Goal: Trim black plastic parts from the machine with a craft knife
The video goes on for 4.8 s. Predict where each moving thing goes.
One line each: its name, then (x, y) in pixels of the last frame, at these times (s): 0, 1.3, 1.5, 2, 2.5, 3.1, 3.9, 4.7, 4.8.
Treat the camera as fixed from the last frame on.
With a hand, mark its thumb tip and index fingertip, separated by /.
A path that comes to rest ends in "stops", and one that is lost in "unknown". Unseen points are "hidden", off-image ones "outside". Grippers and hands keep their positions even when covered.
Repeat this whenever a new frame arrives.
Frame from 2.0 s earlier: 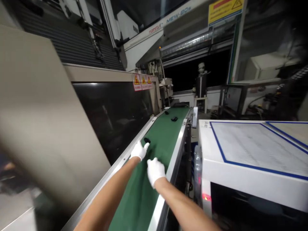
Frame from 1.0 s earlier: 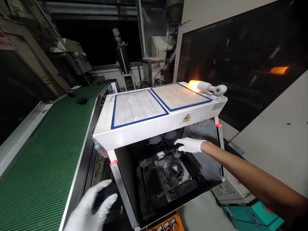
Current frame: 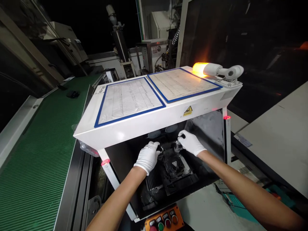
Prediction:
left hand: (158, 152)/(159, 145) (162, 150)/(162, 146) (165, 150)/(162, 146) (165, 149)/(162, 147) (164, 148)/(163, 147) (166, 145)/(165, 146) (169, 146)/(165, 145) unknown

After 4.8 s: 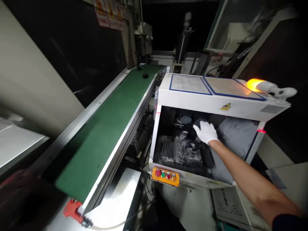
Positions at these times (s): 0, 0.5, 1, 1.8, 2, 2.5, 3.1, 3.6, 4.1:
right hand: (195, 126)/(199, 123) (162, 197)/(161, 185) (160, 191)/(165, 193) outside (138, 230)/outside (145, 223)/(145, 227) outside outside outside

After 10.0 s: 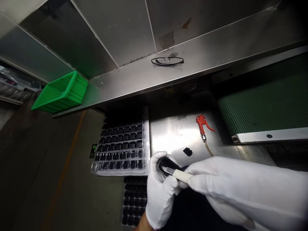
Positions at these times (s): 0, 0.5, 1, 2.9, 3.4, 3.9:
black plastic part: (166, 166) (162, 151) (165, 148) stops
black plastic part: (188, 151) (188, 151) (191, 150) (188, 168) (183, 173) (181, 169)
white craft knife: hidden hidden (240, 181) (201, 154) (190, 138) (182, 139)
left hand: (175, 174)/(164, 155) (168, 151)/(164, 147) (195, 153)/(184, 146) (182, 155)/(192, 157) (184, 168)/(186, 155) (181, 167)/(186, 155)

